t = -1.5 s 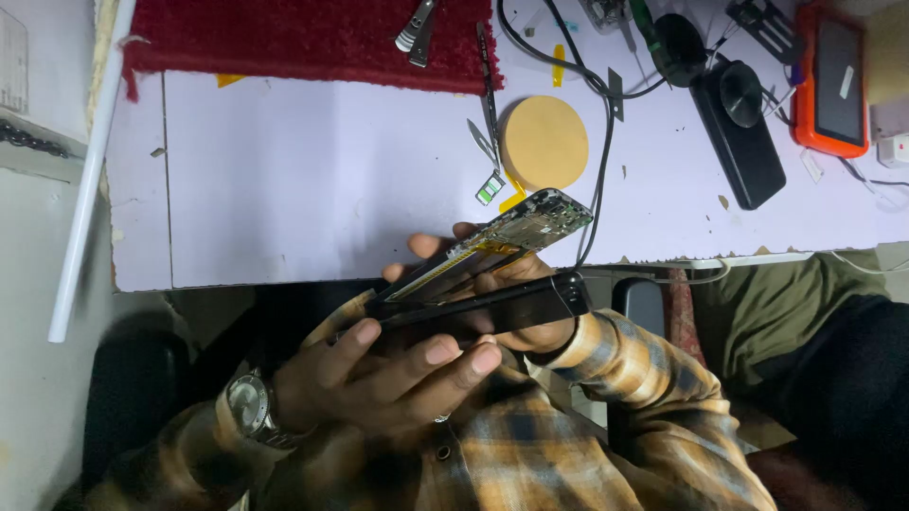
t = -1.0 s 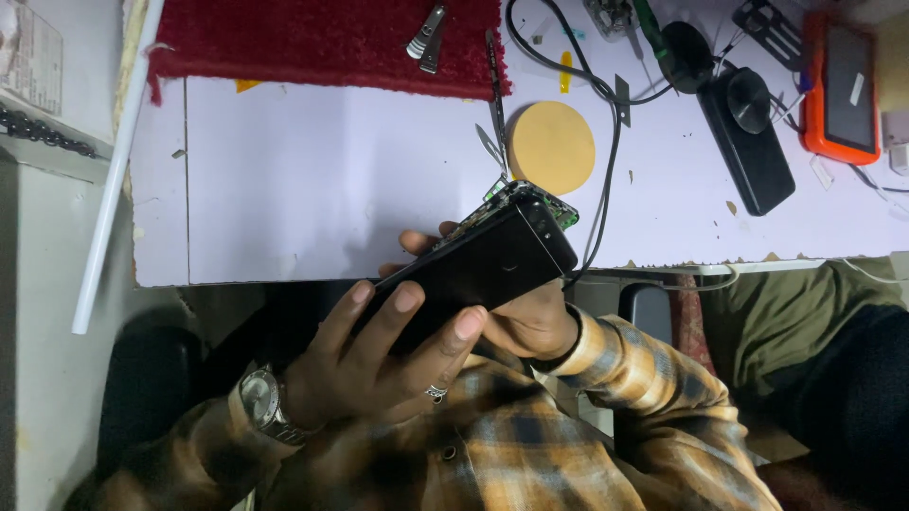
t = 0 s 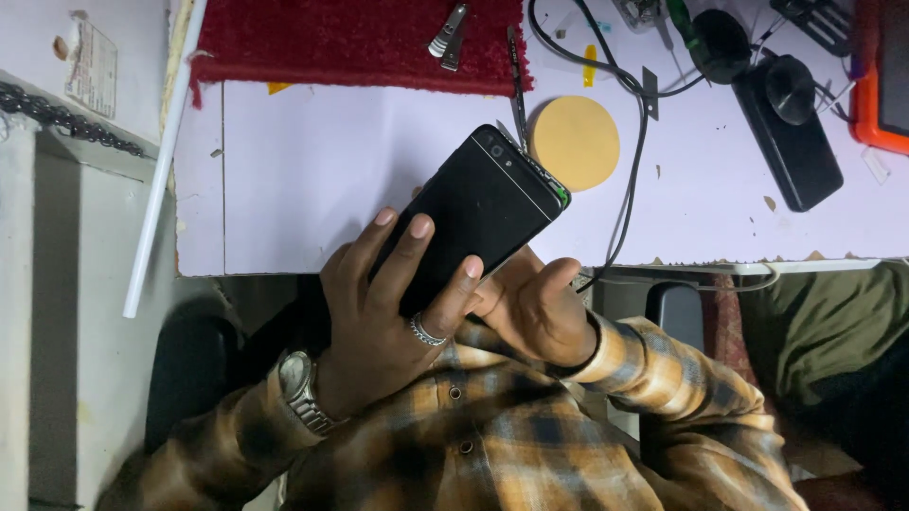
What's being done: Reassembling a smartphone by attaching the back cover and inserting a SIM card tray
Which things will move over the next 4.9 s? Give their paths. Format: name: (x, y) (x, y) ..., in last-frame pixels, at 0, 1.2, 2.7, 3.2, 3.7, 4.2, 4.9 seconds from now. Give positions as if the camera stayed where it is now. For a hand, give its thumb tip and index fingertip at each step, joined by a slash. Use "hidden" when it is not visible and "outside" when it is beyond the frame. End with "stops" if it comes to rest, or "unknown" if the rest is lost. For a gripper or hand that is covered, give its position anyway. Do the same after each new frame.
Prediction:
black Huawei smartphone: (472, 220) (469, 220) (446, 202) (414, 189) (422, 212) (417, 216) (409, 212)
left hand: (470, 280)/(472, 262) (428, 266)/(432, 223) (426, 235)/(396, 217) (393, 216)/(250, 105) (418, 223)/(401, 198) (412, 224)/(400, 206) (403, 211)/(397, 200)
right hand: (576, 269)/(441, 215) (476, 353)/(475, 230) (465, 283)/(547, 127) (461, 214)/(473, 192) (455, 211)/(456, 192) (451, 220)/(452, 208) (429, 221)/(431, 203)

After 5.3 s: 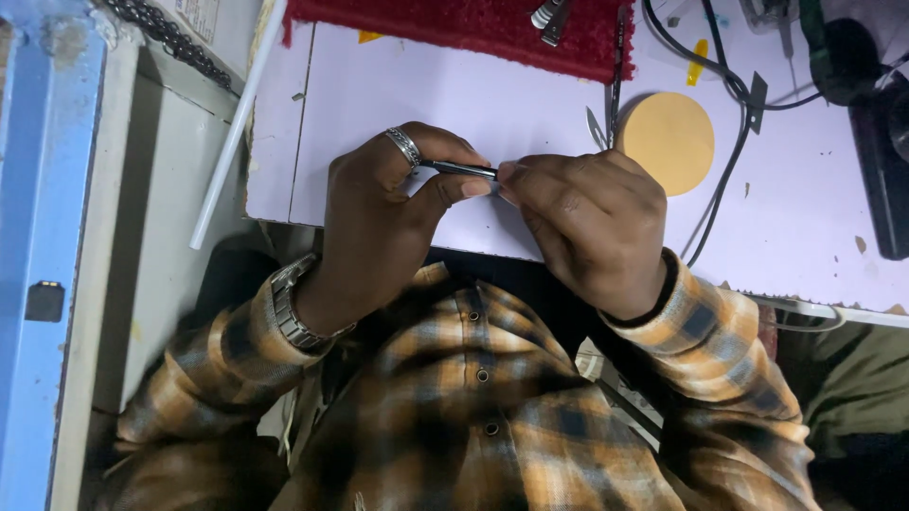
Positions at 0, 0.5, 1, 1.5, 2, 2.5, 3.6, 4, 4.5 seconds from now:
black Huawei smartphone: (476, 172) (476, 167) (475, 166) (473, 165) (475, 165) (475, 164) (495, 166) (503, 150) (529, 202)
left hand: (485, 173)/(477, 163) (486, 168)/(478, 159) (486, 168)/(478, 157) (483, 171)/(477, 159) (481, 171)/(476, 158) (482, 169)/(477, 157) (475, 155)/(463, 140) (461, 143)/(438, 122) (503, 194)/(506, 174)
right hand: (520, 190)/(513, 178) (519, 184)/(507, 174) (521, 182)/(507, 172) (515, 180)/(505, 172) (513, 180)/(505, 169) (520, 179)/(506, 172) (586, 163)/(573, 83) (553, 176)/(568, 141) (557, 199)/(534, 174)

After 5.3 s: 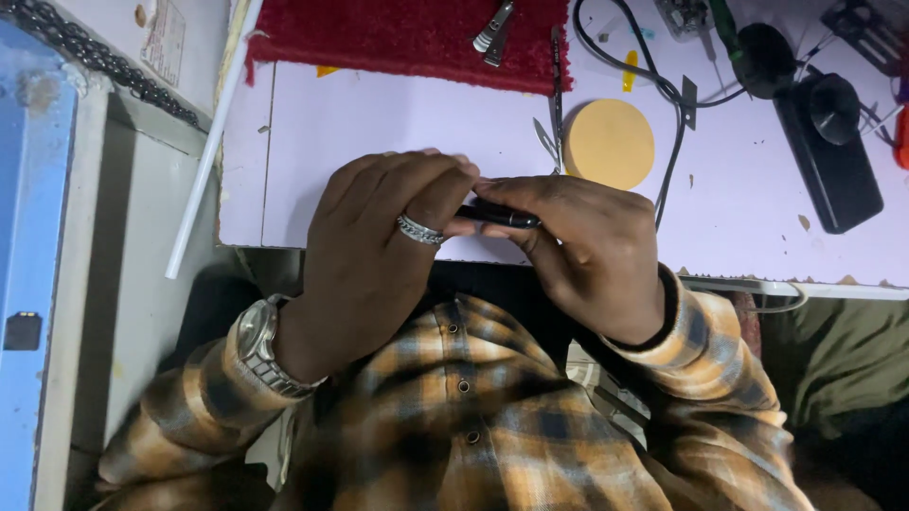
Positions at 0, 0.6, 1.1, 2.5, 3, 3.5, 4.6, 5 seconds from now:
black Huawei smartphone: (483, 213) (480, 236) (477, 236) (471, 226) (493, 186) (448, 168) (448, 180) (456, 182)
left hand: (470, 203)/(469, 171) (430, 201)/(463, 200) (434, 209)/(464, 204) (446, 208)/(458, 202) (445, 202)/(457, 189) (472, 233)/(478, 180) (387, 151)/(493, 168) (412, 175)/(467, 220)
right hand: (519, 217)/(487, 192) (527, 240)/(498, 217) (513, 250)/(503, 206) (495, 217)/(485, 200) (551, 181)/(536, 171) (628, 141)/(678, 92) (561, 188)/(569, 171) (564, 187)/(570, 171)

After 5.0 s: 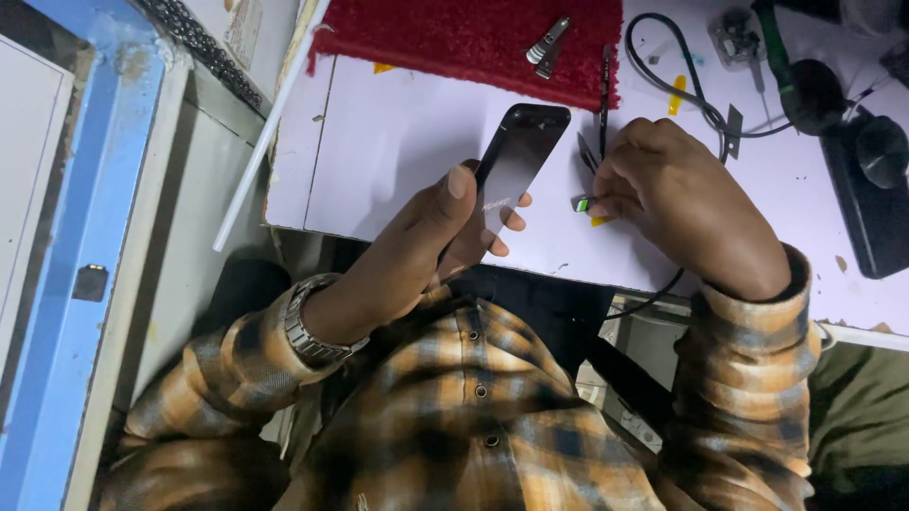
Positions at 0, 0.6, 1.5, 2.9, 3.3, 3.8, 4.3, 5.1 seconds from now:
black Huawei smartphone: (500, 189) (499, 197) (489, 181) (499, 296) stops
SIM tray with green cards: (585, 204) (593, 168) (549, 205) (537, 244) (534, 241) (535, 239) (527, 247) (543, 234)
left hand: (461, 177)/(504, 227) (464, 174)/(520, 206) (412, 149)/(533, 201) (490, 302)/(466, 299) (489, 301)/(465, 303) (491, 304)/(467, 300) (491, 304)/(469, 304) (492, 306)/(489, 299)
right hand: (597, 205)/(604, 190) (603, 174)/(613, 165) (570, 190)/(575, 179) (543, 217)/(537, 223) (541, 214)/(533, 222) (539, 216)/(531, 216) (527, 239)/(525, 228) (538, 221)/(544, 210)

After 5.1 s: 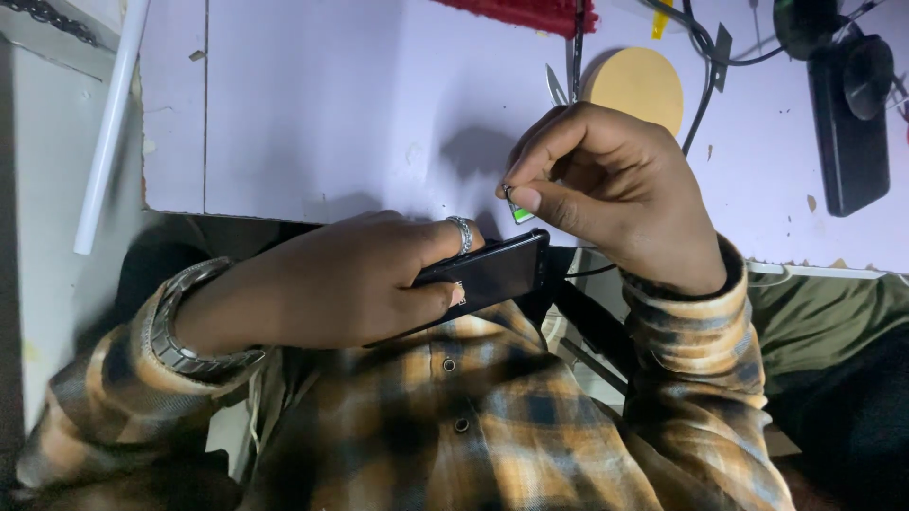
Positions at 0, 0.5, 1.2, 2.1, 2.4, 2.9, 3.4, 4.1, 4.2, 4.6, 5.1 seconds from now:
black Huawei smartphone: (466, 281) (465, 248) (422, 166) (453, 159) stops
SIM tray with green cards: (518, 207) (549, 190) (564, 170) (527, 134) (519, 161) (514, 175) (498, 113) (513, 123) (516, 124) (516, 127) (516, 133)
left hand: (461, 293)/(456, 280) (435, 290)/(450, 253) (417, 179)/(410, 111) (534, 101)/(538, 90) (525, 126)/(527, 135) (506, 159)/(500, 158) (469, 100)/(478, 105) (504, 102)/(502, 110) (509, 100)/(504, 113) (504, 110)/(502, 113) (513, 117)/(503, 121)
right hand: (512, 192)/(519, 179) (542, 176)/(552, 148) (564, 148)/(577, 124) (518, 122)/outside (512, 148)/outside (514, 162)/(579, 1) (545, 118)/(532, 65) (505, 156)/(532, 121) (509, 156)/(535, 123) (506, 158)/(535, 128) (504, 162)/(535, 139)

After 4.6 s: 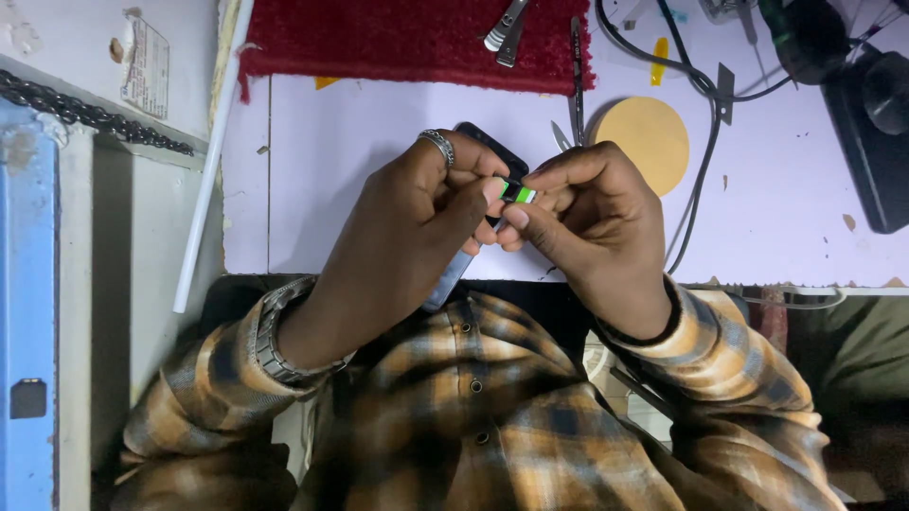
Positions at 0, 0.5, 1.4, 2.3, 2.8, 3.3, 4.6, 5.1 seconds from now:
black Huawei smartphone: (460, 219) (460, 219) (460, 219) (460, 219) (460, 219) (460, 219) (461, 233) (579, 245)
SIM tray with green cards: (516, 192) (515, 197) (519, 198) (517, 205) (518, 199) (481, 168) (411, 80) (411, 80)
left hand: (500, 183)/(503, 180) (507, 190)/(504, 188) (489, 191)/(501, 192) (503, 198)/(505, 197) (494, 190)/(510, 190) (452, 158)/(460, 166) unknown
right hand: (511, 216)/(534, 189) (509, 220)/(534, 199) (522, 220)/(541, 194) (515, 229)/(537, 205) (519, 225)/(538, 199) (514, 230)/(538, 172) (430, 322)/(397, 293) (683, 252)/(673, 215)

